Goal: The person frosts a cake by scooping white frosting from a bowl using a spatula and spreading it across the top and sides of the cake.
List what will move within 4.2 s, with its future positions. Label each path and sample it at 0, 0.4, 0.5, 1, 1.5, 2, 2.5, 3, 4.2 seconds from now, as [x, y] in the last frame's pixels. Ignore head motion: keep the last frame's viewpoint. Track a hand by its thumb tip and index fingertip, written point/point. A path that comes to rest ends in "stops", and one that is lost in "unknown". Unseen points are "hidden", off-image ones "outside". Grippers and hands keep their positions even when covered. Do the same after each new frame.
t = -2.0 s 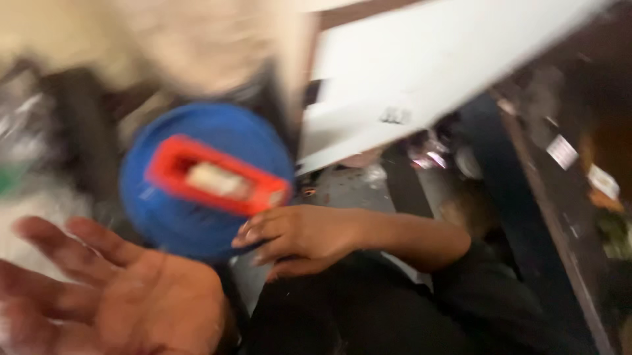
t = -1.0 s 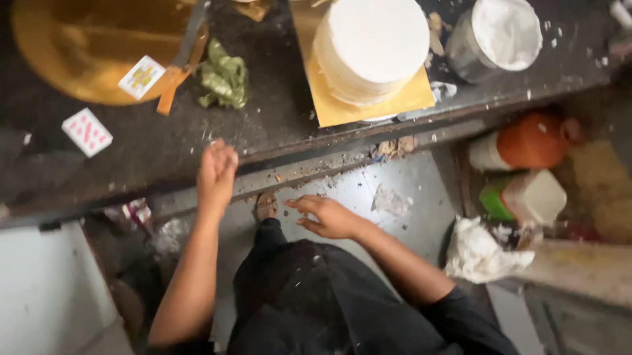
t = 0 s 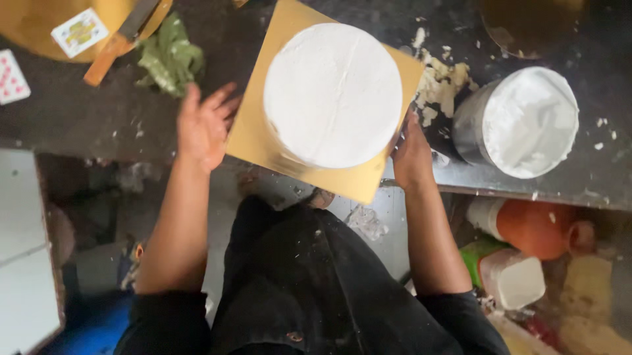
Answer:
white frosted cake on square gold board: [329, 99] [314, 85] [313, 87] [303, 65] stops
green cloth: [170, 57] [170, 57] [170, 57] [194, 49] [188, 77] [190, 90] [189, 100] [118, 89] hidden
long metal spatula with black handle: hidden hidden hidden hidden [403, 140] [427, 83] [444, 64] [151, 76] [513, 175]
left hand: [189, 86]/[235, 86] [218, 90]/[244, 77] [219, 90]/[245, 76] [219, 81]/[215, 75] [194, 113]/[180, 93] [193, 117]/[178, 106] [204, 131]/[175, 88] [91, 82]/[110, 65] [430, 76]/[418, 66]
right hand: [415, 115]/[400, 102] [388, 67]/[360, 65] [387, 70]/[362, 66] [381, 150]/[385, 141] [392, 155]/[406, 144] [424, 125]/[436, 114] [429, 119]/[434, 112] [189, 163]/[204, 148] [492, 198]/[493, 183]

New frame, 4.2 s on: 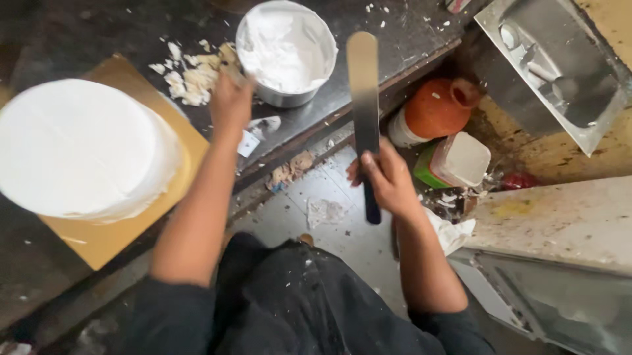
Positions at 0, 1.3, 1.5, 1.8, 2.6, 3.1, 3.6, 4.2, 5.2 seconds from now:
long metal spatula with black handle: [366, 123] [330, 91] [338, 94] [346, 100] [327, 27] [338, 57] [348, 60] [337, 55] [345, 110]
metal bowl of white frosting: [286, 53] [299, 61] [303, 58] [303, 53] [299, 66] [305, 67] [307, 59] [307, 68] [314, 76]
left hand: [254, 78]/[241, 75] [307, 17]/[295, 15] [305, 11]/[297, 11] [306, 14]/[298, 9] [308, 31]/[300, 24] [309, 33]/[299, 26] [316, 32]/[307, 23] [320, 40]/[310, 30] [319, 47]/[311, 36]
right hand: [364, 154]/[358, 139] [333, 65]/[345, 67] [339, 83]/[339, 81] [350, 88]/[349, 89] [339, 42]/[348, 40] [336, 63]/[342, 62] [347, 65]/[350, 65] [341, 58]/[342, 56] [342, 69]/[341, 68]

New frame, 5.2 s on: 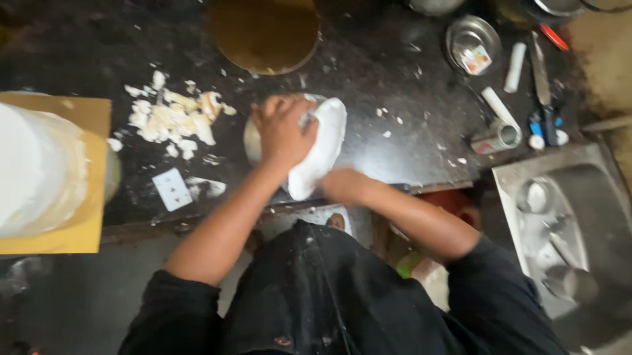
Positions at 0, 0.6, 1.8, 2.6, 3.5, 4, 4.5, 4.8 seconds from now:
long metal spatula with black handle: [321, 183] [311, 192] [318, 171] [326, 160] [345, 134] [327, 172] [319, 182] [324, 168]
metal bowl of white frosting: [298, 143] [289, 137] [292, 127] [288, 122] [294, 130] [291, 128] [288, 135] [294, 134]
left hand: [313, 119]/[310, 105] [313, 111]/[304, 100] [308, 96]/[301, 83] [310, 103]/[303, 89] [315, 106]/[306, 93] [311, 107]/[302, 95] stops
right hand: [333, 144]/[335, 142] [316, 186]/[320, 183] [337, 130]/[337, 119] [344, 136]/[348, 133] [352, 145]/[355, 139] [335, 151]/[338, 145] [331, 170]/[334, 164] [338, 162]/[339, 157]

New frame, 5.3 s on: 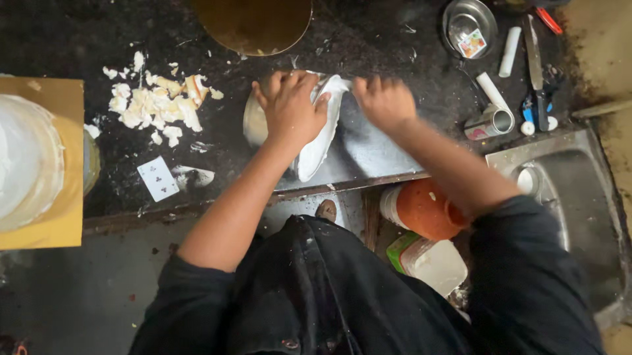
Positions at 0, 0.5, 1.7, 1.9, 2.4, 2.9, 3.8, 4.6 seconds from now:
long metal spatula with black handle: [349, 86] [326, 140] [323, 157] [355, 111] [339, 147] [330, 137] [313, 127] [303, 182]
metal bowl of white frosting: [296, 122] [296, 103] [298, 108] [301, 119] [299, 112] [298, 111] [249, 121] [239, 127]
left hand: [328, 97]/[316, 83] [253, 83]/[253, 63] [291, 98]/[293, 96] [289, 95]/[284, 101] [282, 97]/[281, 96] [283, 108]/[277, 111] [233, 112]/[228, 121] [206, 118]/[197, 111]
right hand: [367, 97]/[365, 83] [345, 157]/[325, 135] [350, 172]/[341, 136] [366, 140]/[358, 120] [348, 153]/[350, 152] [356, 154]/[333, 136] [337, 143]/[329, 140] [298, 180]/[299, 186]

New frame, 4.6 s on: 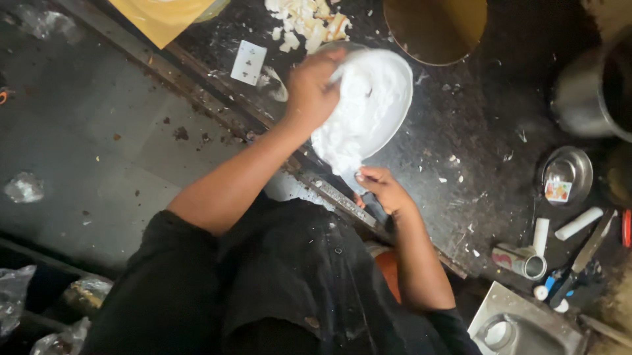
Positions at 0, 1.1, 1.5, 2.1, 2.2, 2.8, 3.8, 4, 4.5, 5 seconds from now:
long metal spatula with black handle: [357, 183] [392, 131] [350, 154] [371, 114] [365, 19] [385, 100] [392, 196] [407, 204] [406, 227] [422, 158]
metal bowl of white frosting: [359, 106] [338, 97] [344, 107] [353, 108] [359, 114] [396, 118] [396, 118] [396, 118] [394, 121] [435, 120]
left hand: [339, 79]/[339, 68] [323, 65]/[315, 66] [346, 93]/[336, 92] [309, 79]/[308, 65] [320, 96]/[321, 79] [307, 16]/[364, 41] [337, 64]/[329, 18] [322, 86]/[316, 45] [317, 110]/[312, 95] [220, 58]/[215, 48]
right hand: [355, 179]/[351, 184] [412, 160]/[405, 144] [349, 158]/[347, 152] [382, 150]/[374, 133] [368, 111]/[373, 76] [391, 129]/[383, 118] [401, 235]/[398, 208] [415, 236]/[409, 227] [410, 244]/[403, 244] [409, 189]/[405, 176]

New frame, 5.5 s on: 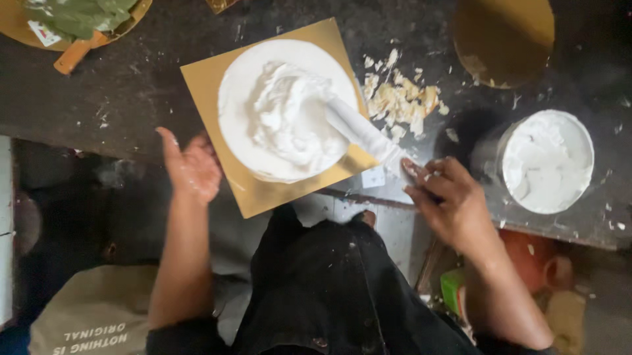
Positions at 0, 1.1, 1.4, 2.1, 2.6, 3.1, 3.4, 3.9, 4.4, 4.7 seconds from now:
white frosted cake on square gold board: [284, 111] [370, 138] [372, 129] [368, 124] [369, 124] [359, 119] [365, 122] [362, 126] [370, 124] [370, 124]
long metal spatula with black handle: [383, 150] [429, 200] [455, 200] [407, 195] [443, 170] [443, 166] [424, 181] [426, 200] [452, 164] [444, 163]
left hand: [163, 136]/[216, 135] [260, 138]/[311, 158] [259, 137]/[311, 155] [260, 138]/[305, 157] [251, 133]/[302, 144] [267, 139]/[312, 164] [282, 142]/[317, 151] [259, 131]/[308, 143] [266, 135]/[312, 151] [271, 134]/[317, 152]
right hand: [412, 194]/[411, 167] [447, 208]/[451, 212] [469, 220]/[468, 235] [417, 231]/[419, 209] [449, 203]/[460, 204] [439, 212]/[436, 200] [428, 220]/[428, 204] [439, 221]/[445, 228] [450, 205]/[450, 203] [439, 204]/[439, 199]

